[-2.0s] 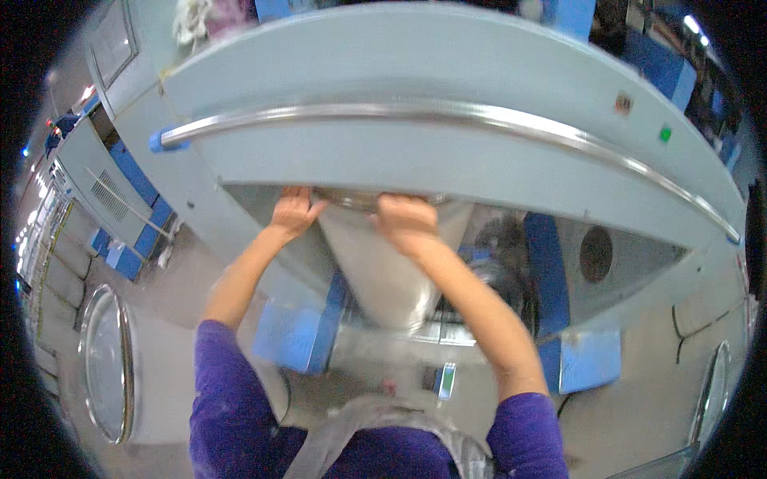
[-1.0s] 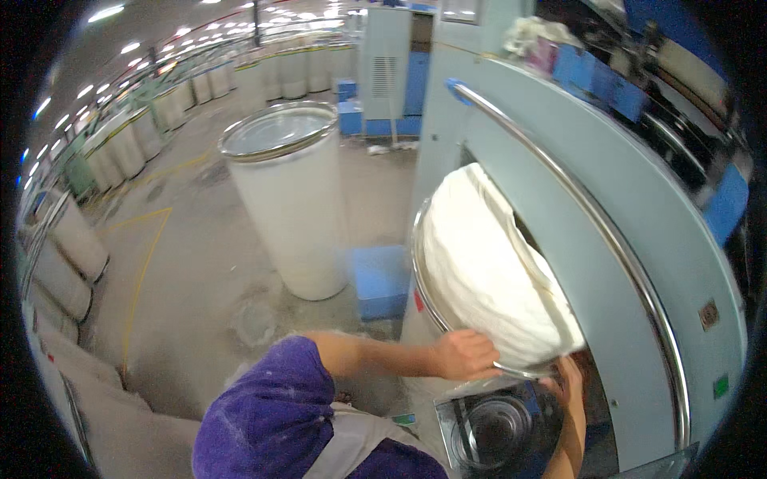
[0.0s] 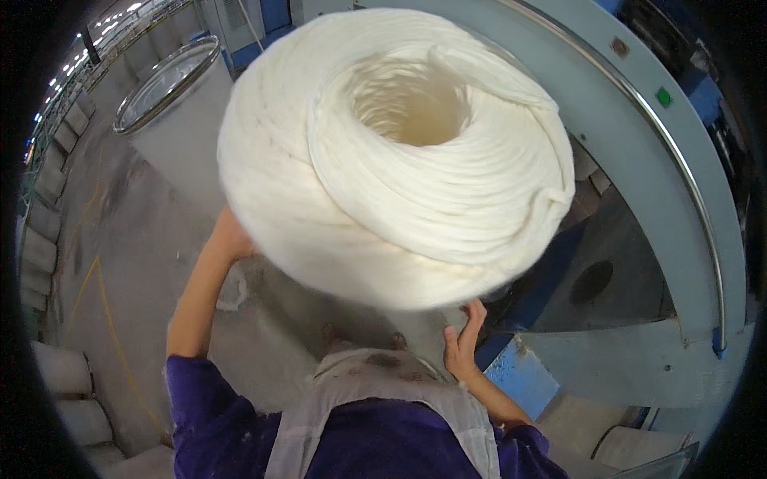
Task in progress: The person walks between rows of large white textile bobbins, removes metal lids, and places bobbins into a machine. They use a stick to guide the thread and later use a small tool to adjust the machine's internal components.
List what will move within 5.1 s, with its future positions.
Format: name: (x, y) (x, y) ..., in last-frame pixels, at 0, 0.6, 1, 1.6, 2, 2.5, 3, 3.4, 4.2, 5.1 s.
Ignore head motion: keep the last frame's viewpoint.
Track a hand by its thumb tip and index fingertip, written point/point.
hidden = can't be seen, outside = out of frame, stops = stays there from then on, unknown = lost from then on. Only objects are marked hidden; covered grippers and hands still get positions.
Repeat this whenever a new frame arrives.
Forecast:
white can full of coiled cotton sliver: (395, 174) (266, 220) (208, 283) (170, 361) (170, 361) (135, 383) (108, 371) (115, 335) hidden hidden
empty white can with metal top: (182, 126) (182, 126) (182, 126) (182, 126) (182, 126) (182, 126) (188, 139) (177, 144) (218, 184) (263, 217)
empty white can with metal top: (629, 107) (629, 107) (629, 107) (629, 107) (629, 107) (629, 107) hidden hidden (535, 477) (502, 475)
white cotton sliver strand: hidden (441, 54) (441, 54) (295, 202) (81, 263) hidden hidden hidden hidden hidden
left hand: (283, 237)/(277, 199) (343, 361)/(321, 359) (239, 302)/(221, 297) (428, 171)/(415, 157) (48, 320)/(52, 329) (150, 361)/(152, 386) (129, 341)/(131, 360) (122, 350)/(106, 352) (123, 214)/(116, 202) (315, 55)/(308, 70)
right hand: (450, 325)/(463, 304) (435, 312)/(433, 287) (415, 248)/(417, 210) (428, 157)/(414, 129) (434, 129)/(431, 109) (219, 116)/(207, 99) (195, 89)/(203, 77) (131, 210)/(124, 203) outside outside

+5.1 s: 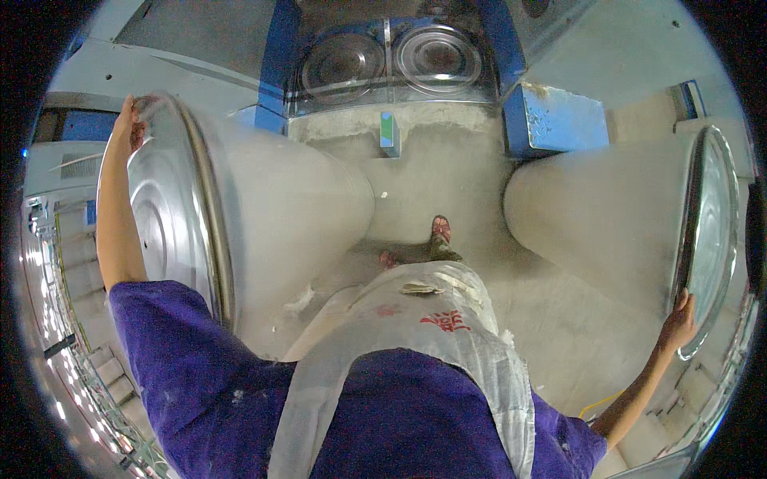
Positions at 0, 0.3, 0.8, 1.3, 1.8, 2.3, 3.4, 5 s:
empty white can with metal top: (240, 216) (230, 201) (223, 163) (232, 83) (291, 1) outside outside outside
empty white can with metal top: (623, 228) (592, 231) (571, 192) (575, 188) (546, 166) (504, 100) (533, 99) outside
left hand: (130, 98)/(141, 109) (164, 128)/(173, 124) (262, 276)/(254, 200) (259, 167)/(266, 106) outside outside unknown
right hand: (683, 295)/(690, 290) (630, 285)/(651, 263) (566, 215)/(581, 189) (558, 231)/(576, 189) (543, 153)/(563, 137) (487, 40)/(516, 40) (371, 229)/(381, 170) outside

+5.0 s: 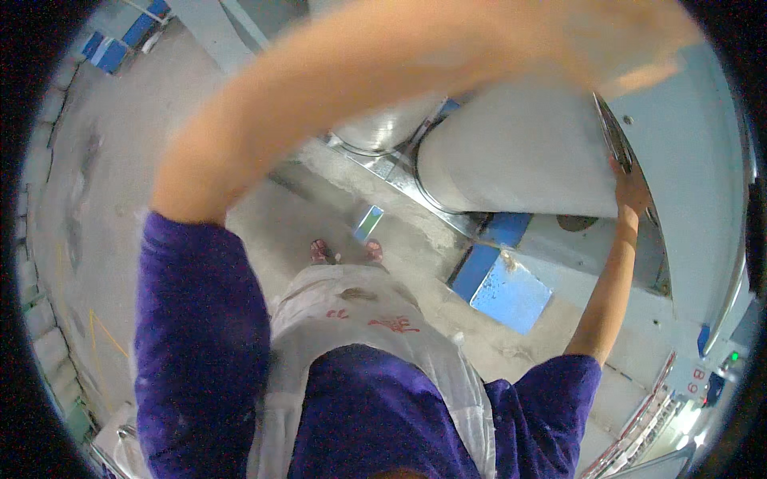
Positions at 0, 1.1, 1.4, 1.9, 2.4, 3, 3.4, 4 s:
left hand: (610, 42)/(659, 34) (123, 236)/(125, 236) (125, 254)/(131, 259) (84, 220)/(87, 222) (63, 174)/(63, 178) (54, 151)/(54, 154) (54, 121)/(54, 123) unknown
right hand: (611, 161)/(630, 161) (249, 124)/(260, 118) (144, 114)/(148, 112) (108, 119)/(111, 118) (91, 107)/(94, 106) (81, 97)/(84, 96) (80, 82)/(83, 80) unknown

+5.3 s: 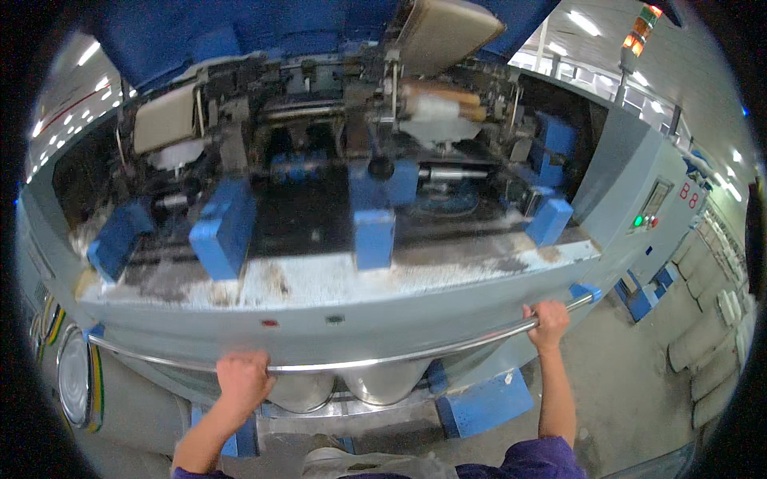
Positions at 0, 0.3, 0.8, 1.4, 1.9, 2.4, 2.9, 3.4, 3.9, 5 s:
metal lever with black knob: (383, 153) (383, 153) (355, 148) (342, 79) (363, 142) stops
metal lever with black knob: (518, 182) (518, 182) (536, 157) (540, 101) (542, 164) stops
curved metal guide plate: (439, 129) (439, 129) (439, 129) (439, 129) (439, 129) (439, 129) (439, 129) (438, 135) (430, 142) (550, 238)
wad of white cotton: hidden hidden hidden hidden hidden hidden hidden hidden (451, 126) (468, 176)
left hand: (268, 375)/(260, 368) (304, 358)/(296, 335) (373, 195)/(361, 198) (322, 11)/(308, 36) (383, 60)/(386, 51) (381, 57)/(379, 56) (381, 53)/(382, 49) (424, 111)/(418, 120) (389, 121)/(393, 129) (475, 159)/(441, 159)
right hand: (526, 310)/(535, 312) (540, 311)/(543, 287) (548, 169)/(541, 166) (535, 59)/(528, 54) (537, 97)/(527, 106) (404, 121)/(393, 95) (453, 173)/(440, 160) (467, 125)/(454, 132) (472, 134)/(468, 138) (574, 204)/(563, 200)

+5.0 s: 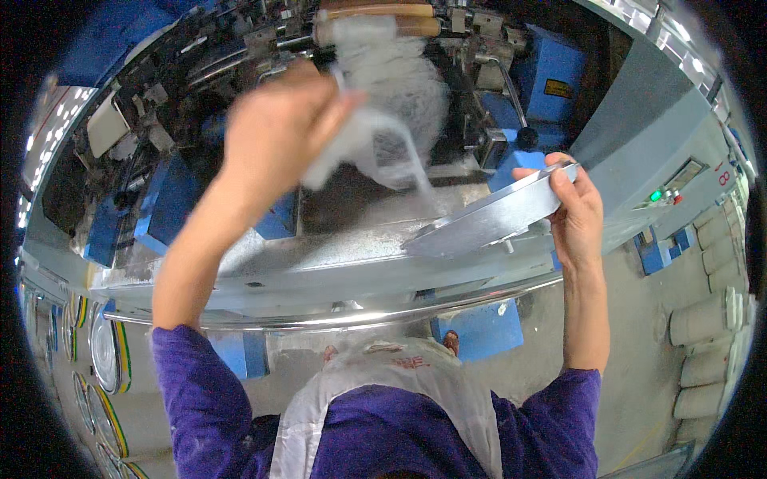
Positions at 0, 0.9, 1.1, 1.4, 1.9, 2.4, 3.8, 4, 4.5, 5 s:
curved metal guide plate: (494, 218) (429, 173) stops
brown roller with metal ends: hidden (373, 32) (373, 36) (377, 21) (382, 90) (383, 104) (469, 80) (458, 97) (491, 79) (528, 60)
wad of white cotton: (342, 144) (335, 191) stops
left hand: (366, 110)/(328, 114) (404, 33)/(403, 18) (414, 36)/(414, 26) (432, 24)/(429, 3) (412, 33)/(414, 33) (398, 37)/(410, 55) (517, 51)/(489, 67) (499, 41)/(467, 56) (529, 129)/(514, 113) (525, 126)/(520, 80)
right hand: (548, 169)/(538, 157) (388, 84)/(387, 68) (381, 137)/(375, 111) (450, 179)/(445, 148) (492, 135)/(480, 109) (355, 165)/(380, 130) (432, 133)/(447, 104) (449, 122)/(475, 83) (243, 165)/(257, 162) (250, 179)/(252, 169)

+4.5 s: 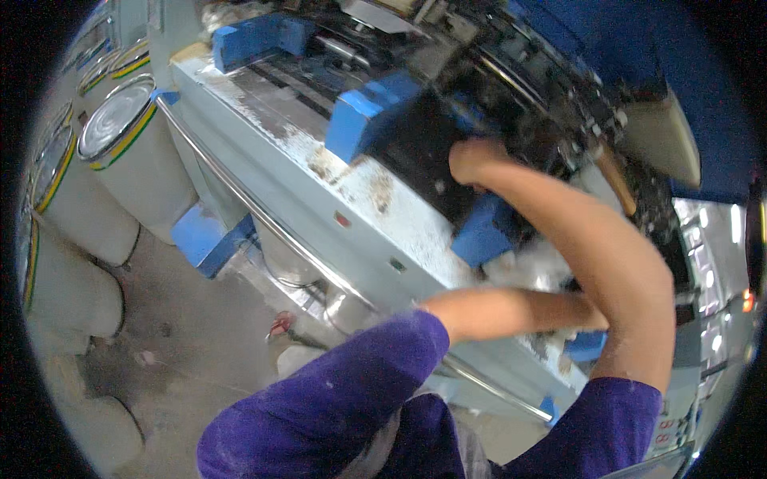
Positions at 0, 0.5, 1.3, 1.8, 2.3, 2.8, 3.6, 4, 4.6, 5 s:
brown roller with metal ends: (634, 290) (654, 298) (599, 258) (598, 254) (605, 258) (603, 258) (611, 263) stops
small thin metal pick: hidden hidden (616, 355) (584, 294) (552, 313) (555, 308) (558, 309) (581, 288) (570, 288) (567, 293)
left hand: (639, 337)/(634, 321) (634, 332)/(646, 306) (636, 260)/(624, 255) (642, 238)/(628, 239) (646, 246)/(628, 246) (644, 237)/(628, 240) (640, 243)/(632, 249) (645, 231)/(632, 249) stops
right hand: (462, 163)/(466, 172) (441, 171)/(447, 165) (622, 358)/(622, 344) (589, 305)/(584, 293) (559, 320)/(556, 307) (561, 314)/(555, 304) (562, 317)/(558, 307) (582, 304)/(578, 293) (568, 314)/(567, 301) (561, 318)/(559, 306)

